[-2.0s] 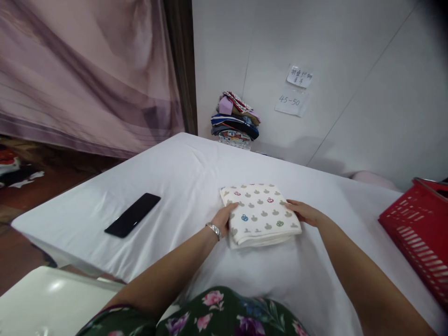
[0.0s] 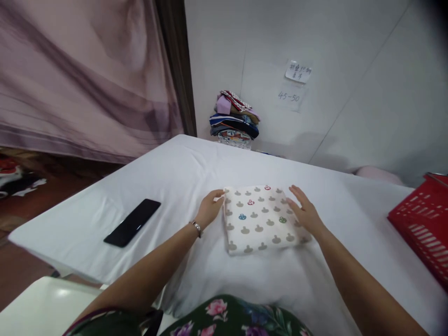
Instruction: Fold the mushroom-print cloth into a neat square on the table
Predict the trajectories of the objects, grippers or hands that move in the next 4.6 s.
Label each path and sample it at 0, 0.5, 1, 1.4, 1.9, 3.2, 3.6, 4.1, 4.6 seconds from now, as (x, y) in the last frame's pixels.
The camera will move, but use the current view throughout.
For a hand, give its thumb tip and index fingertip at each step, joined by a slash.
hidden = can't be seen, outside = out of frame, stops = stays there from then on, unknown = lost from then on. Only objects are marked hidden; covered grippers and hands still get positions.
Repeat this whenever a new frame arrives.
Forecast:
white mushroom-print cloth: (262, 217) (257, 217) (261, 219) (261, 219) (263, 217) (287, 226) (286, 229) stops
left hand: (224, 199)/(225, 195) (230, 194)/(227, 189) (256, 216)/(253, 202) (238, 209)/(235, 198) (233, 200)/(221, 196) (262, 201)/(262, 202) (262, 199)/(264, 199) (261, 199)/(263, 195) (263, 197)/(263, 200)

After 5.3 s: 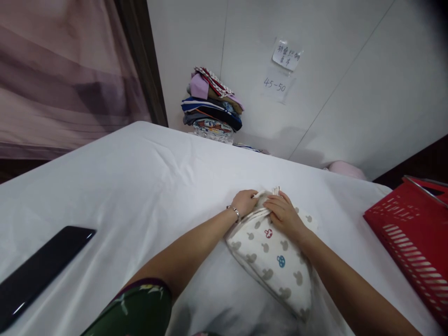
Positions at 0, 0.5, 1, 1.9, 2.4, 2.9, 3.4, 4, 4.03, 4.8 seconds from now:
left hand: (258, 199)/(261, 198) (259, 199)/(258, 203) (257, 198)/(257, 200) (258, 199)/(259, 198) (255, 202)/(256, 200) (251, 209)/(249, 212) (251, 211)/(250, 212) (249, 212)/(252, 211) (248, 213)/(252, 211) (252, 222)/(246, 223)
right hand: (273, 211)/(262, 207) (271, 210)/(260, 205) (270, 208)/(258, 204) (265, 204)/(255, 200) (263, 204)/(255, 194) (263, 206)/(252, 203) (265, 206)/(256, 205) (263, 203)/(253, 200) (262, 203)/(253, 199) (258, 204)/(253, 197)

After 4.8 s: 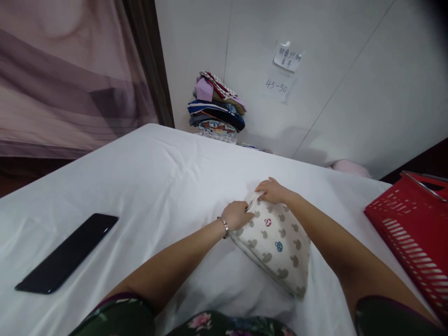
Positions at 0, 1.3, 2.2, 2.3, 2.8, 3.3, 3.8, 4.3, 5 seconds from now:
white mushroom-print cloth: (273, 238) (274, 231) (279, 230) (279, 231) (276, 231) (275, 234) (269, 243) (267, 239) (266, 238)
left hand: (254, 213)/(248, 215) (246, 208)/(244, 210) (265, 224)/(262, 208) (265, 224)/(262, 208) (254, 212)/(248, 204) (253, 208)/(245, 212) (245, 214)/(235, 214) (243, 206)/(237, 211) (255, 210)/(249, 195)
right hand: (259, 198)/(255, 192) (263, 210)/(265, 197) (269, 232)/(270, 214) (266, 242)/(266, 223) (299, 263)/(301, 242) (308, 246)/(301, 239) (299, 240)/(299, 231) (298, 240)/(300, 230) (297, 232)/(297, 224)

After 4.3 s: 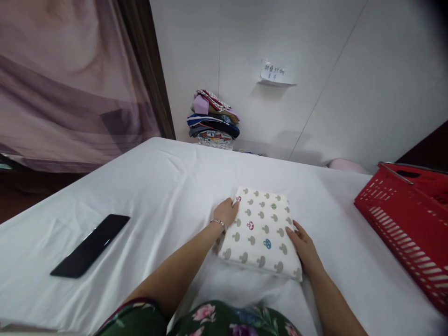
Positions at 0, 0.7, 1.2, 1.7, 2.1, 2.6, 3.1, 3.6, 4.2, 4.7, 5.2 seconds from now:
left hand: (238, 202)/(234, 208) (249, 206)/(243, 194) (249, 206)/(245, 194) (249, 206)/(246, 194) (240, 209)/(238, 200) (233, 242)/(224, 250) (227, 246)/(220, 254) (245, 234)/(247, 223) (251, 223)/(250, 218) (252, 209)/(250, 206) (254, 206)/(254, 197)
right hand: (288, 228)/(292, 221) (287, 222)/(289, 217) (264, 205)/(268, 195) (260, 237)/(260, 219) (256, 248)/(255, 230) (239, 265)/(235, 240) (239, 268)/(232, 245) (239, 268)/(235, 247) (266, 242)/(264, 229) (266, 235)/(264, 223) (265, 221)/(265, 210)

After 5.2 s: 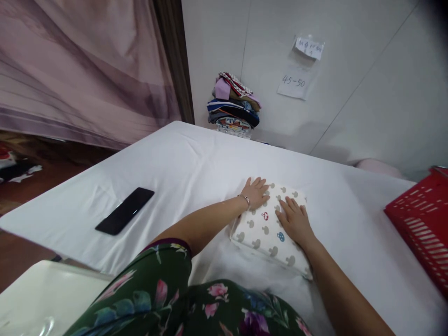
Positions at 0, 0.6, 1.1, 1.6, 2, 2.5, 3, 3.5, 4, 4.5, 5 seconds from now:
white mushroom-print cloth: (274, 223) (273, 225) (272, 222) (273, 221) (273, 221) (273, 220) (275, 224) (280, 225) (280, 228) (281, 230) (283, 231)
left hand: (269, 197)/(269, 188) (274, 191)/(270, 180) (264, 209)/(263, 196) (250, 203)/(243, 193) (251, 203)/(243, 197) (254, 204)/(245, 195) (259, 206)/(257, 206) (260, 208)/(258, 205) (258, 214)/(257, 215) (259, 220)/(254, 216) (266, 212)/(262, 206)
right hand: (279, 213)/(280, 202) (281, 195)/(285, 187) (293, 220)/(298, 208) (313, 227)/(300, 223) (304, 222)/(297, 216) (305, 228)/(302, 212) (311, 230)/(308, 211) (312, 232)/(307, 216) (308, 230)/(309, 217) (305, 227)/(311, 210) (305, 225)/(313, 206)

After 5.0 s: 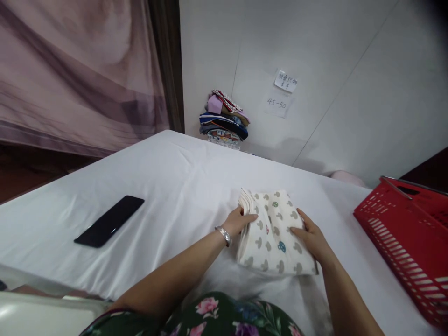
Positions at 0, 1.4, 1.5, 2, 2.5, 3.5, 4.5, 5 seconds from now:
white mushroom-print cloth: (273, 233) (266, 228) (264, 226) (258, 226) (258, 222) (248, 218) stops
left hand: (258, 215)/(253, 211) (246, 215)/(243, 215) (250, 215)/(246, 214) (262, 214)/(255, 215) unknown
right hand: (292, 226)/(297, 210) (286, 224)/(284, 211) (285, 224)/(281, 209) (262, 219)/(264, 215) (262, 220)/(264, 210) (271, 220)/(273, 209) (242, 228)/(241, 214) (228, 247)/(222, 230)

